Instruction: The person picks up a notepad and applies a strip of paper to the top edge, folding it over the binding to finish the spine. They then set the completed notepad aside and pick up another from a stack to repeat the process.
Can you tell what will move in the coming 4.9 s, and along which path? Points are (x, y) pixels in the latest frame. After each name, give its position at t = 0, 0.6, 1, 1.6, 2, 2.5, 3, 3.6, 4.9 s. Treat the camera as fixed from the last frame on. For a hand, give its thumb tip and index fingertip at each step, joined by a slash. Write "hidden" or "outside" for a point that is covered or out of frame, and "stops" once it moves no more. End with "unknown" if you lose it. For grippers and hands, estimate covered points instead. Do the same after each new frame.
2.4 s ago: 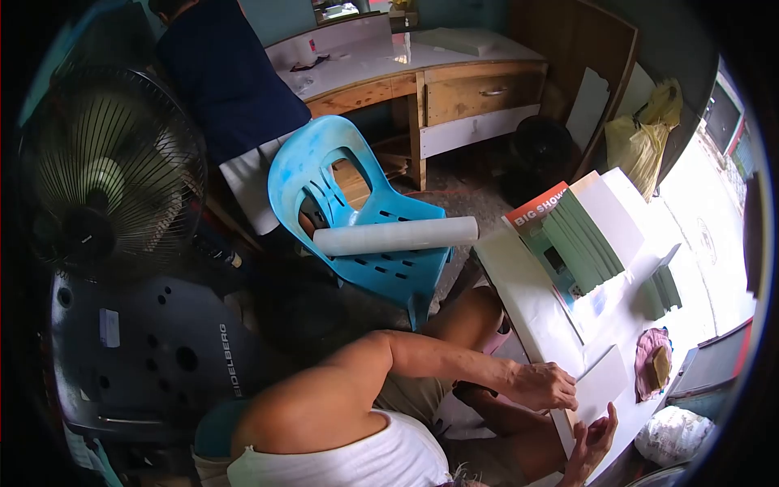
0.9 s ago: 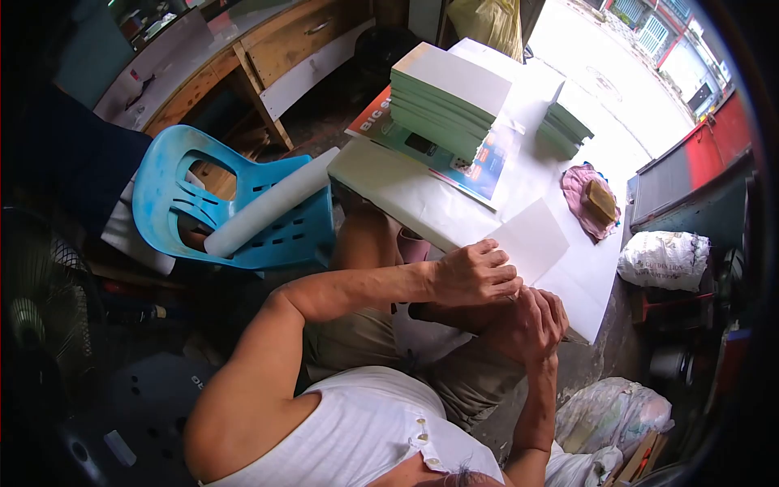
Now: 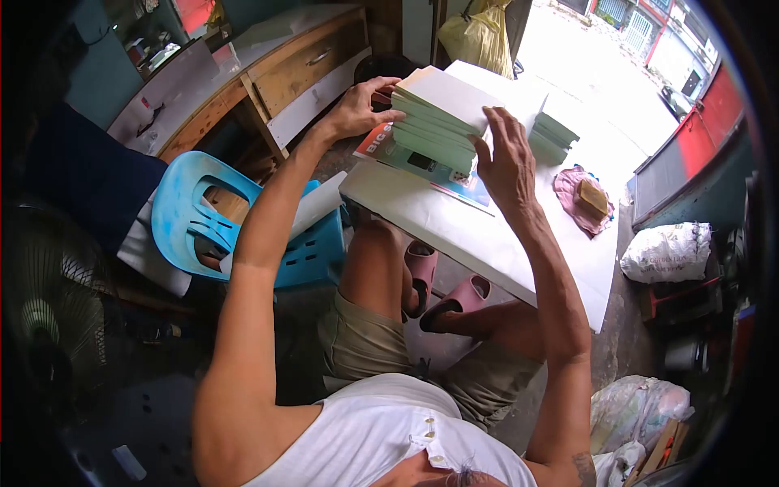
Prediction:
white-covered notepad with green pages: (564, 113) (564, 113) (564, 113) (564, 113) (564, 113) (564, 113) (564, 113) (574, 123) (564, 252)
left hand: (404, 114)/(402, 86) (400, 86)/(393, 85) (398, 85)/(396, 86) (398, 85)/(396, 84) (397, 85)/(396, 85) (410, 95)/(397, 88) (413, 97)/(395, 88) (572, 156)/(588, 128) (530, 246)/(546, 254)
right hand: (474, 137)/(488, 110) (487, 152)/(501, 130) (514, 219)/(528, 196) (516, 235)/(532, 211) (515, 236)/(531, 210) (513, 240)/(530, 214) (511, 242)/(529, 215) (516, 238)/(539, 215) (601, 259)/(595, 244)

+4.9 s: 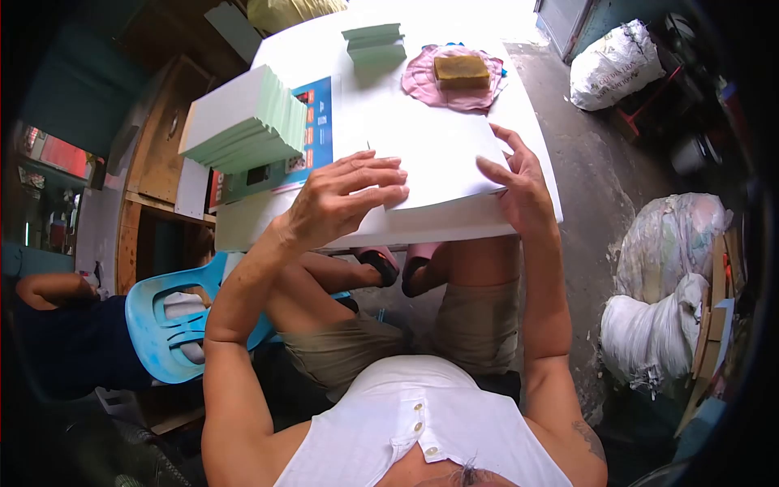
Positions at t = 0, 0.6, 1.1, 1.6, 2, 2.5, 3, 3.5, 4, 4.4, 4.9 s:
white-covered notepad with green pages: (438, 164) (441, 190) (433, 203) (434, 181) (426, 185) (422, 179) (425, 184) stops
brown paper strip: hidden hidden (403, 221) (401, 187) (396, 197) (420, 297) (441, 253) (524, 203) (407, 216) (446, 131) (466, 56)
left hand: (381, 192)/(404, 190) (439, 230)/(433, 199) (427, 204)/(420, 189) (363, 202)/(360, 180) (361, 202)/(357, 178) (344, 209)/(354, 179) (391, 239)/(387, 190) (427, 246)/(397, 206) (378, 218)/(386, 200) (423, 126)/(418, 119) (456, 80)/(425, 39)
right hand: (494, 143)/(486, 122) (485, 208)/(500, 172) (474, 231)/(481, 209) (404, 231)/(397, 198) (416, 230)/(404, 220) (435, 269)/(435, 242) (469, 229)/(457, 211) (524, 206)/(524, 189) (455, 223)/(450, 201) (479, 140)/(482, 147) (494, 53)/(494, 61)

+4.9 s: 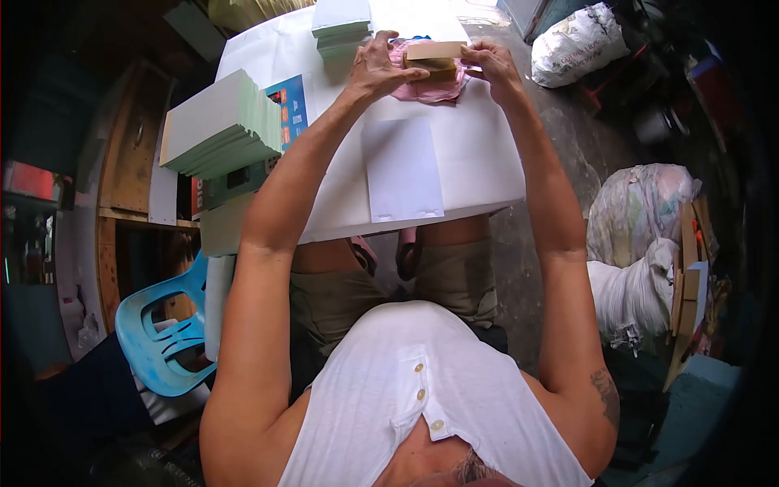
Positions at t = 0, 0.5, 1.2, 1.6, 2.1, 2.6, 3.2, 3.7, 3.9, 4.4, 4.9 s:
brown paper strip: (435, 50) (429, 55) (431, 64) (444, 70) (472, 85) (441, 43) (442, 69) (449, 73) (455, 76) (498, 107) (459, 243)
left hand: (425, 73)/(394, 34) (407, 79)/(401, 31) (442, 113)/(453, 60) (435, 104)/(441, 59) (463, 98)/(472, 55) (450, 47)/(444, 45) (456, 104)/(460, 47) (451, 103)/(455, 48) unknown
right hand: (461, 46)/(461, 54) (462, 60)/(465, 65) (455, 71)/(458, 79) (469, 77)/(469, 83) (498, 92)/(500, 95) (452, 85)/(449, 81) (459, 73)/(460, 80) (467, 81)/(469, 88) (478, 89)/(480, 93) (526, 137)/(527, 137) (499, 234)/(499, 227)

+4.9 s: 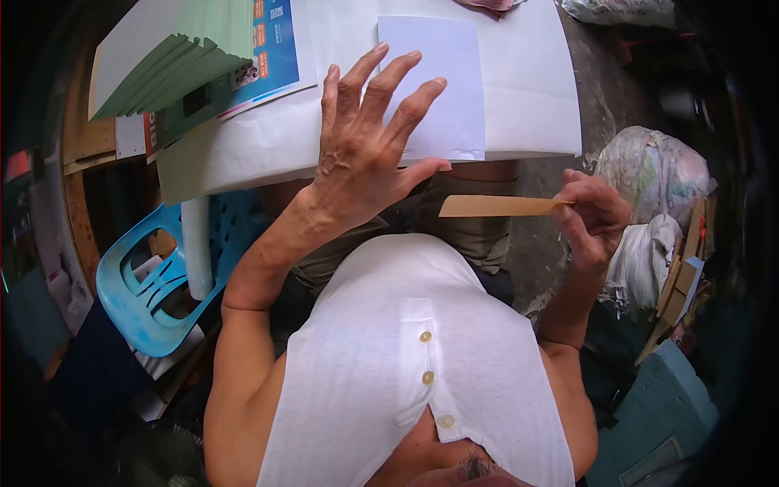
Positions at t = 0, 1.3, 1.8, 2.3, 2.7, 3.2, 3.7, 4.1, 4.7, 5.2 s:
brown paper strip: (503, 206) (441, 166) (438, 163) (435, 161) (433, 162) (441, 160) (441, 157) (438, 153) (432, 148) (437, 142)
left hand: (440, 167)/(445, 87) (389, 155)/(385, 162) (390, 151)/(385, 164) (385, 145)/(384, 161) (384, 148)/(380, 162) (387, 148)/(384, 164) (387, 146)/(384, 164) (387, 141)/(380, 159) (428, 136)/(403, 83) (425, 137)/(413, 70)
right hand: (555, 206)/(558, 200) (486, 153)/(491, 164) (485, 149)/(489, 163) (484, 145)/(488, 163) (481, 145)/(486, 163) (485, 145)/(490, 161) (486, 142)/(492, 161) (485, 143)/(497, 162) (439, 135)/(472, 122) (469, 131)/(496, 119)

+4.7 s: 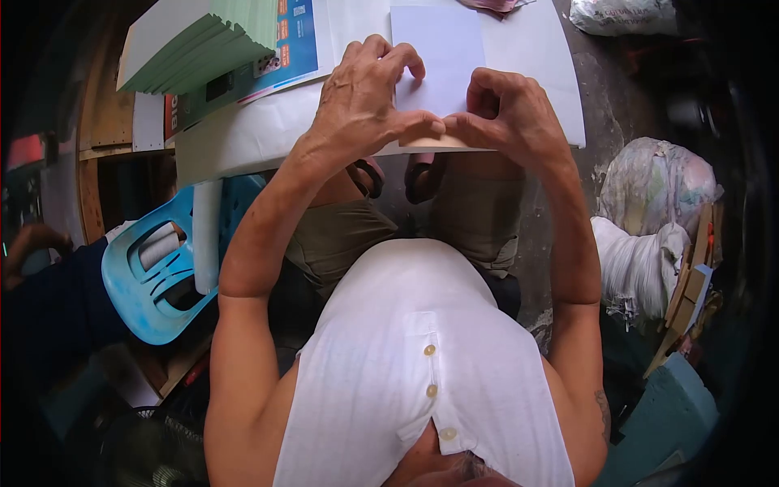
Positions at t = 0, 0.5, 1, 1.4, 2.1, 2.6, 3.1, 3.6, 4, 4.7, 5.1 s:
white-covered notepad with green pages: (439, 71) (439, 71) (439, 71) (439, 71) (471, 159) (462, 10) (434, 74) stops
brown paper strip: (441, 136) (446, 130) (447, 132) (446, 129) (543, 170) outside (441, 142) (438, 134) (436, 133) (440, 129) (439, 126)
left hand: (438, 124)/(414, 74) (434, 123)/(423, 61) (419, 133)/(440, 73) (431, 34)/outside (493, 139)/(532, 79) outside (415, 138)/(425, 121) (417, 128)/(427, 99) (416, 133)/(425, 87) (399, 125)/(404, 108) (397, 120)/(394, 111)
right hand: (448, 122)/(479, 113) (476, 119)/(501, 110) (471, 125)/(500, 105) (531, 129)/(545, 126) (515, 186)/(559, 148) outside (475, 136)/(476, 120) (469, 134)/(484, 92) (460, 136)/(480, 81) (489, 130)/(492, 125) (486, 119)/(494, 119)

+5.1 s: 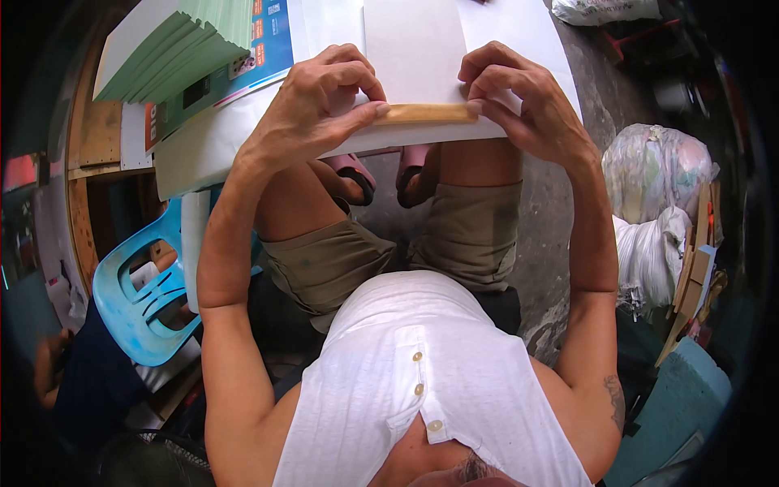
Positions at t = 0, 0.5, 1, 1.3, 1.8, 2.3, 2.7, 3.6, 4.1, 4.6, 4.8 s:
left hand: (379, 110)/(374, 102) (384, 112)/(378, 100) (376, 107)/(377, 93) (357, 79)/(364, 58) (409, 111)/(402, 99) (407, 107)/(396, 100) (405, 106)/(395, 97) (427, 105)/(410, 55) (386, 94)/(400, 51) (373, 83)/(389, 50) (418, 138)/(437, 116)
right hand: (475, 103)/(483, 102) (478, 105)/(488, 104) (473, 104)/(478, 93) (496, 81)/(494, 64) (450, 105)/(453, 99) (450, 104)/(453, 98) (447, 97)/(448, 84) (453, 103)/(463, 63) (420, 116)/(448, 62) (436, 103)/(458, 61) (471, 126)/(468, 92)

